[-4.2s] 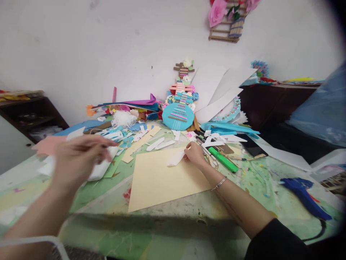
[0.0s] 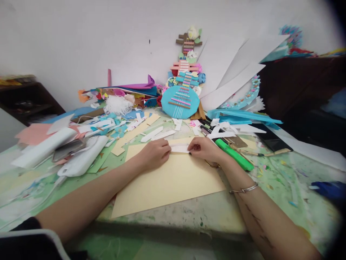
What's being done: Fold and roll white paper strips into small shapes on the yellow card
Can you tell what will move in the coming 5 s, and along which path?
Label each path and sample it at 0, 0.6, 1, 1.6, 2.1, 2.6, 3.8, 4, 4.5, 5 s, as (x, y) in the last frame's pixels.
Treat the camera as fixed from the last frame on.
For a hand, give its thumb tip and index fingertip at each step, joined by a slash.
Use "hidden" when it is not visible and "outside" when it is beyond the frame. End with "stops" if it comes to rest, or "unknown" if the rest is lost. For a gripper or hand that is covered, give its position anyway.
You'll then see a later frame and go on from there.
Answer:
left hand: (168, 152)/(169, 155) (168, 148)/(169, 150) (165, 151)/(167, 150) (165, 151)/(168, 152) (167, 151)/(168, 152) (166, 151)/(167, 152) (166, 150)/(174, 151) (172, 153)/(175, 156) (172, 157)/(179, 152) (170, 152)/(174, 153)

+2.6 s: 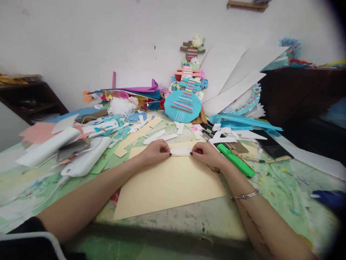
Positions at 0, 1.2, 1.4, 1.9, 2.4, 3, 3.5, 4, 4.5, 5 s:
left hand: (169, 154)/(169, 156) (168, 153)/(176, 154) (174, 156)/(177, 160) (174, 161)/(181, 156) (172, 155)/(176, 156) (170, 151)/(173, 145) (170, 152)/(173, 147) (170, 152)/(177, 152) stops
right hand: (195, 154)/(193, 156) (195, 154)/(187, 154) (192, 154)/(186, 156) (192, 160)/(188, 161) (194, 155)/(188, 158) (196, 156)/(191, 157) (198, 156)/(191, 158) (198, 156)/(192, 159) (198, 154)/(191, 156) (195, 150)/(188, 151)

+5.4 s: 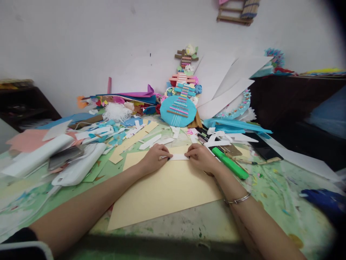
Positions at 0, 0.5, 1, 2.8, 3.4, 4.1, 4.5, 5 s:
left hand: (166, 157)/(173, 157) (166, 158)/(172, 158) (166, 157)/(172, 158) (171, 162)/(172, 162) (169, 158)/(170, 160) (165, 157)/(168, 158) (166, 153)/(166, 155) (165, 155)/(167, 155)
right hand: (191, 157)/(184, 158) (187, 157)/(182, 155) (188, 157)/(185, 157) (190, 158)/(190, 163) (188, 158)/(182, 159) (189, 157)/(186, 159) (189, 155)/(186, 156) (188, 155)/(186, 155)

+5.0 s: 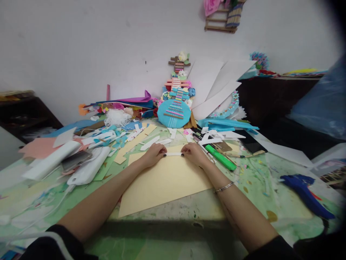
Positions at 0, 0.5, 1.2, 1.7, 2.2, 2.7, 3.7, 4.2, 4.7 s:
white paper piece, folded narrow: (174, 154) (173, 153) (172, 152) (170, 151) (168, 151) (168, 154) (165, 154) (162, 153) (155, 155)
left hand: (164, 154)/(165, 154) (165, 153)/(166, 153) (163, 152)/(165, 152) (166, 146)/(165, 146) (167, 147)/(165, 143) (169, 151)/(167, 148) (161, 140)/(161, 145) (157, 138)/(158, 145) (151, 137)/(153, 146)
right hand: (185, 153)/(182, 153) (185, 154)/(183, 154) (185, 153)/(180, 153) (179, 155)/(175, 154) (176, 156)/(173, 158) (171, 157)/(170, 157) (171, 162)/(170, 161) (168, 163)/(166, 162) (159, 167)/(158, 167)

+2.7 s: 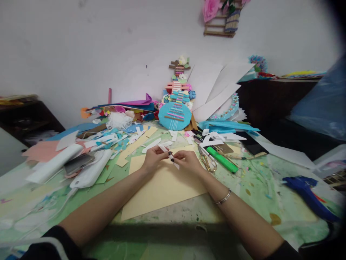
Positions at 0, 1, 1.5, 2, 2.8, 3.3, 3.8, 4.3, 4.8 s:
white paper piece, folded narrow: (169, 156) (166, 156) (164, 155) (156, 158) (156, 158) (162, 156) (145, 145) (144, 147) (149, 140)
white paper strip: (167, 144) (167, 144) (167, 144) (167, 144) (167, 144) (167, 144) (167, 144) (158, 147) (164, 146)
left hand: (171, 154)/(169, 151) (162, 143)/(163, 148) (158, 140)/(159, 148) (152, 140)/(155, 149) (153, 138)/(154, 148) (163, 144)/(165, 148) (149, 134)/(149, 137) (149, 138)/(148, 137) (154, 137)/(154, 139)
right hand: (173, 159)/(172, 159) (173, 164)/(172, 164) (170, 165)/(168, 164) (161, 170)/(159, 169) (160, 171)/(160, 173) (164, 166)/(164, 167) (174, 146)/(171, 144) (169, 144)/(168, 143) (178, 145)/(177, 142)

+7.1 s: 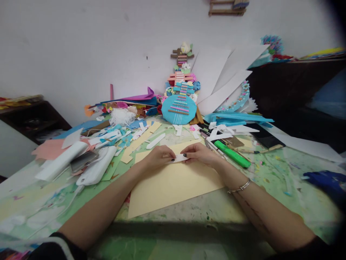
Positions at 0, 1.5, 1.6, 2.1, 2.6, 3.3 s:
left hand: (174, 159)/(177, 160) (170, 157)/(170, 155) (169, 158)/(169, 158) (169, 158)/(171, 158) (170, 160)/(172, 160) (169, 163)/(172, 166)
right hand: (184, 157)/(181, 155) (189, 157)/(183, 158) (189, 157)/(184, 158) (188, 158)/(184, 158) (189, 158)/(184, 159) (188, 162)/(182, 165)

